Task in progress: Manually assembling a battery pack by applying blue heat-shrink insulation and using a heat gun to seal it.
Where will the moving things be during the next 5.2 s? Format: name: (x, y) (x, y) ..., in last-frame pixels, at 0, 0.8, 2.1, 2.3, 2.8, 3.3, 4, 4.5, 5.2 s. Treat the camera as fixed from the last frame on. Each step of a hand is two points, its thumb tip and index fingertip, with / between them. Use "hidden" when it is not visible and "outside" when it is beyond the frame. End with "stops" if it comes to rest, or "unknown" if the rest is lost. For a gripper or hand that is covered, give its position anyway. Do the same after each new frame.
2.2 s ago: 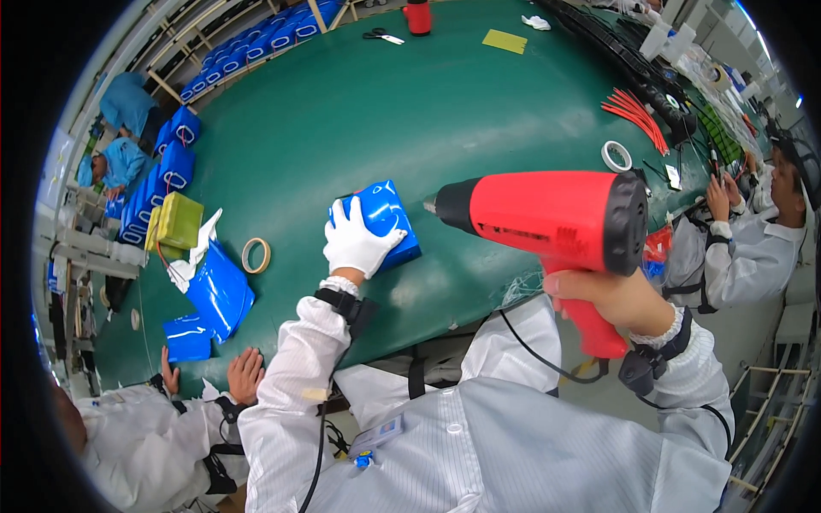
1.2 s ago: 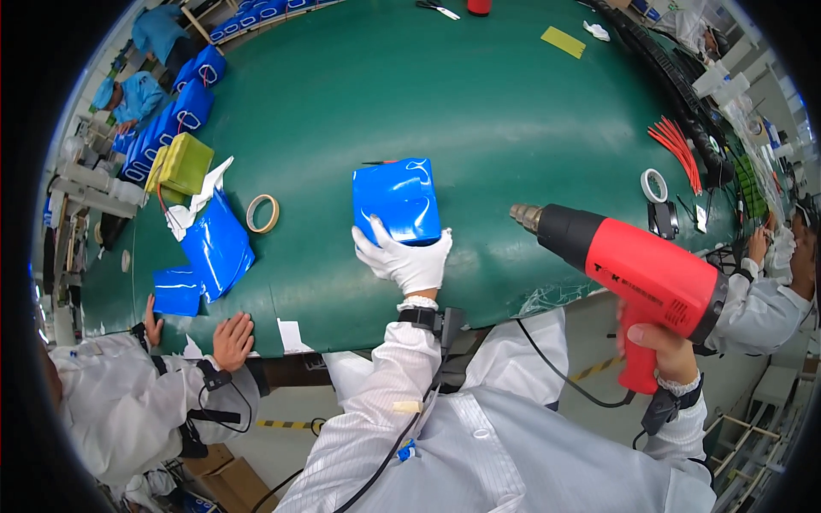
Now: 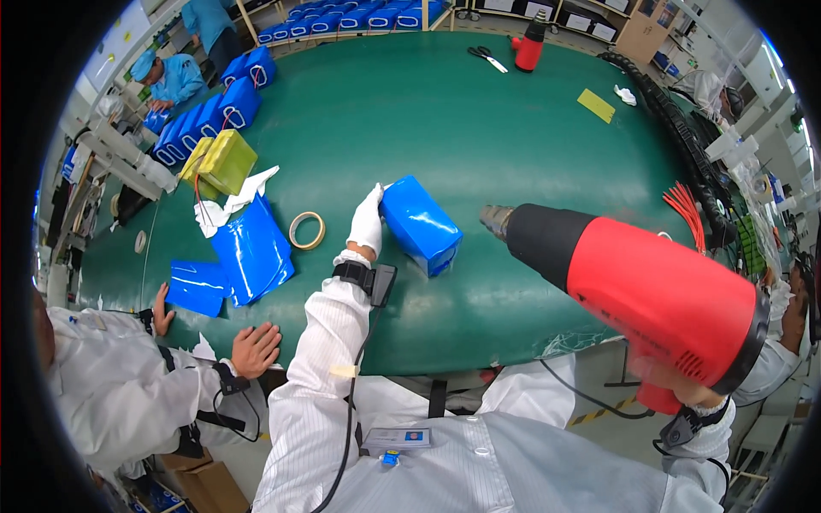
blue shrink-wrapped battery pack: (421, 226) (454, 245) stops
red heat gun with black nose: (644, 292) (631, 314) (635, 336) (637, 337) (636, 351) (653, 352) (640, 290) (581, 227) (619, 306)
left hand: (376, 186)/(394, 186) (416, 257)/(408, 236) unknown
right hand: (643, 369)/(644, 318) (621, 395)/(612, 356) (627, 420)/(627, 381) (625, 420)/(632, 385) (628, 431)/(629, 403) (647, 437)/(651, 410) (636, 383)/(640, 334) (591, 322)/(596, 299) (626, 384)/(625, 355)

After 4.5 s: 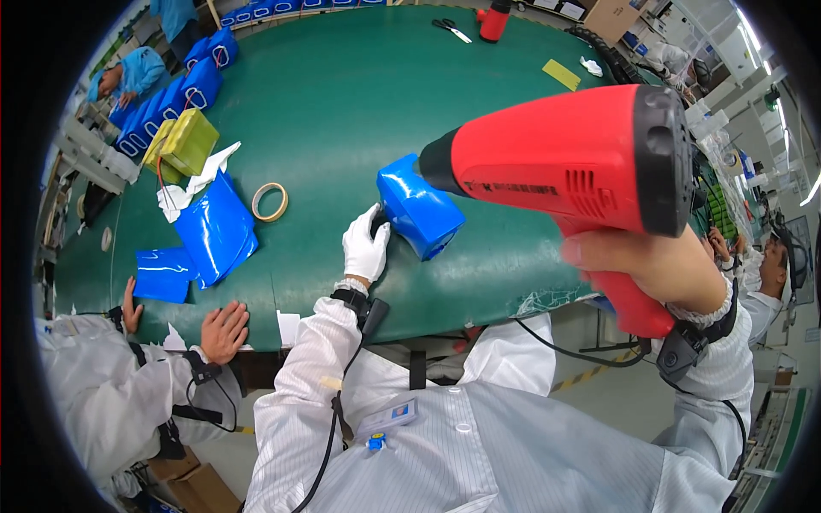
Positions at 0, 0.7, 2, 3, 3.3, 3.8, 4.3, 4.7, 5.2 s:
red heat gun with black nose: (552, 159) (596, 250) (581, 278) (544, 283) (542, 293) (547, 300) (550, 299) (539, 295) (539, 298)
left hand: (385, 225)/(377, 205) (389, 178)/(393, 156) (383, 228)/(383, 172) (373, 223)/(386, 164) (374, 222)/(391, 164) (395, 206)/(391, 164) (388, 196)/(389, 165) (388, 196)/(390, 164) (393, 207)/(389, 166)
right hand: (572, 254)/(574, 233) (611, 330)/(608, 299) (583, 315)/(570, 301) (544, 316)/(536, 305) (543, 325)/(534, 316) (549, 335)/(538, 322) (554, 334)/(540, 316) (541, 331)/(530, 317) (541, 332)/(529, 321)

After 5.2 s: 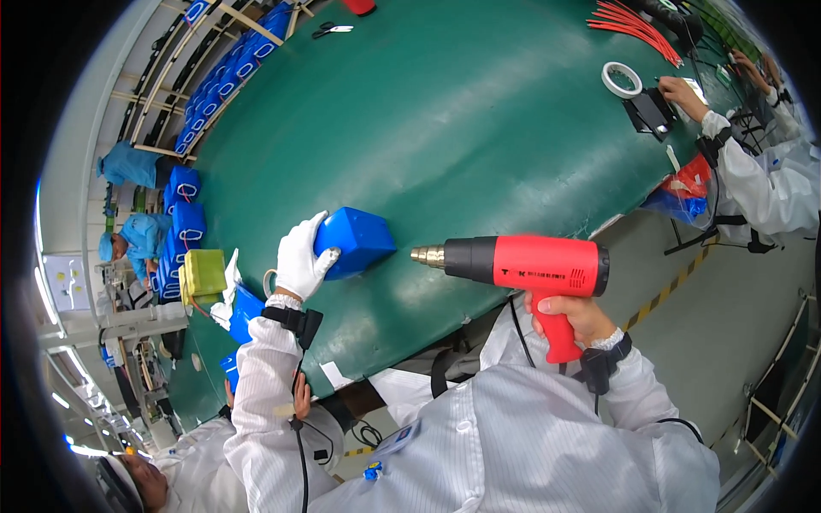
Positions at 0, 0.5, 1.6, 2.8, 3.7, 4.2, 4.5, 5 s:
red heat gun with black nose: (529, 263) (520, 250) (508, 221) (523, 260) (491, 207) (512, 232) (524, 253) (523, 266)
left hand: (341, 249)/(324, 212) (342, 248)/(325, 212) (340, 249)/(325, 213) (341, 247)/(324, 212) (326, 241)/(325, 212) (333, 243)/(324, 213) (333, 243)/(323, 212) (327, 239)/(310, 209)
right hand: (540, 305)/(528, 292) (536, 295)/(522, 283) (516, 264)/(509, 256) (538, 303)/(526, 290) (503, 256)/(496, 244) (521, 273)/(514, 263) (533, 295)/(526, 282) (531, 308)/(529, 298)

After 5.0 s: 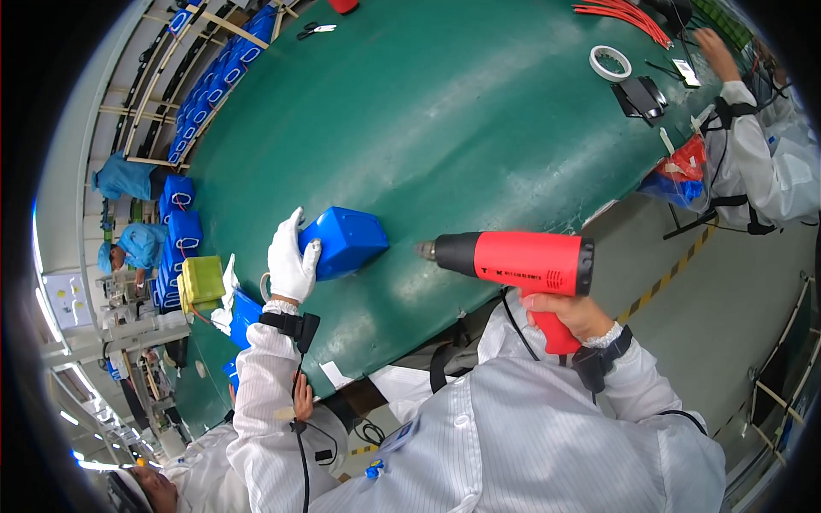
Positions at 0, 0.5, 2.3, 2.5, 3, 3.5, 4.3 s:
blue shrink-wrapped battery pack: (344, 241) (334, 244) (336, 246) (334, 244) (369, 235) (360, 239) (379, 262)
red heat gun with black nose: (516, 259) (509, 261) (486, 232) (486, 245) (570, 227) (598, 220) (584, 191)
left hand: (319, 241)/(301, 211) (324, 276)/(281, 234) (324, 286)/(292, 242) (323, 286)/(293, 242) (354, 250)/(343, 210) (380, 258)/(309, 215) (400, 301)/(373, 231)
right hand: (525, 301)/(523, 291) (521, 310)/(513, 296) (491, 278)/(491, 265) (493, 287)/(492, 272) (565, 280)/(564, 264) (608, 285)/(585, 265) (593, 251)/(568, 232)

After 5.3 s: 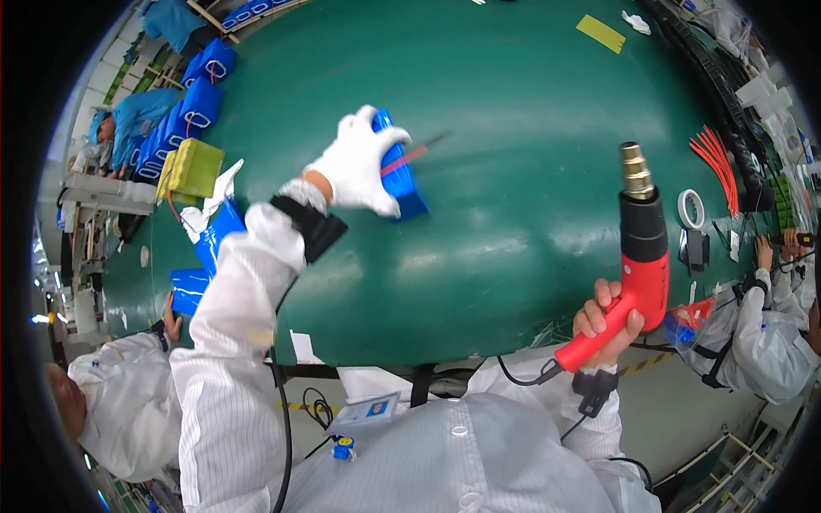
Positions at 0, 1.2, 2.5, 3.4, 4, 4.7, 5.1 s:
blue shrink-wrapped battery pack: (396, 168) (384, 150) (397, 174) (382, 137) (394, 164) (409, 251) (411, 251)
red heat gun with black nose: (644, 268) (636, 263) (614, 350) (601, 310) (569, 341) (611, 267) (600, 234)
left hand: (387, 206)/(404, 137) (374, 177)/(380, 112) (379, 208)/(394, 137) (377, 149)/(372, 89) (379, 191)/(386, 122) (401, 297)/(405, 220) (405, 297)/(409, 218)
right hand: (634, 310)/(611, 291) (628, 310)/(603, 286) (590, 383)/(596, 350) (587, 351)/(594, 330) (581, 357)/(591, 343) (627, 314)/(568, 267) (605, 252)/(554, 261)

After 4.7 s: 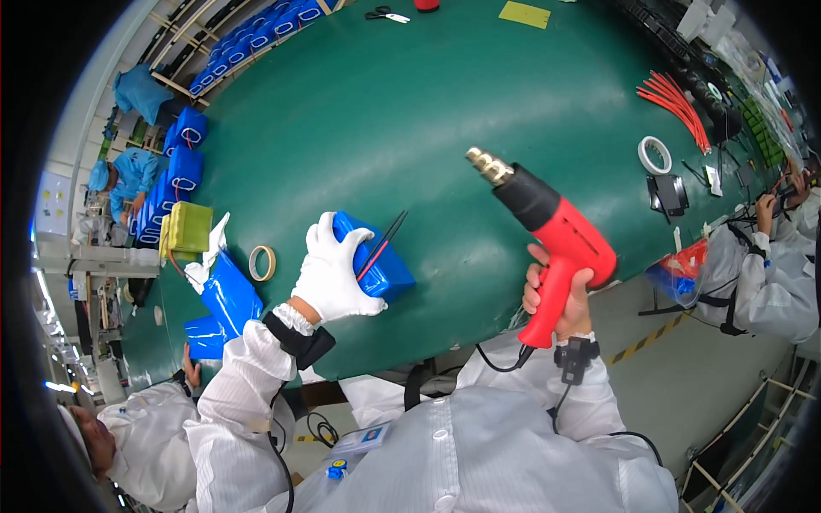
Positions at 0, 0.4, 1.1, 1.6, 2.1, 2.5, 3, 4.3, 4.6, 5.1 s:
blue shrink-wrapped battery pack: (373, 259) (374, 258) (375, 251) (299, 233) (321, 267) (335, 258) (336, 257) (335, 258) (329, 263) (352, 225)
red heat gun with black nose: (561, 228) (548, 201) (543, 164) stops
left hand: (374, 301)/(364, 232) (377, 301)/(367, 230) (378, 293)/(366, 224) (266, 226)/(283, 197) (272, 280)/(282, 265) (329, 288)/(295, 232) (330, 283)/(300, 229) (330, 286)/(301, 233) (318, 293)/(271, 263) (324, 250)/(326, 238)
right hand: (597, 274)/(530, 243) (565, 219)/(516, 240) (535, 207)/(526, 210) (374, 274)/(389, 223) (376, 281)/(387, 238) (385, 286)/(380, 241) (380, 288)/(377, 241) (363, 282)/(346, 224) (328, 267)/(303, 239) (345, 238)/(347, 170)

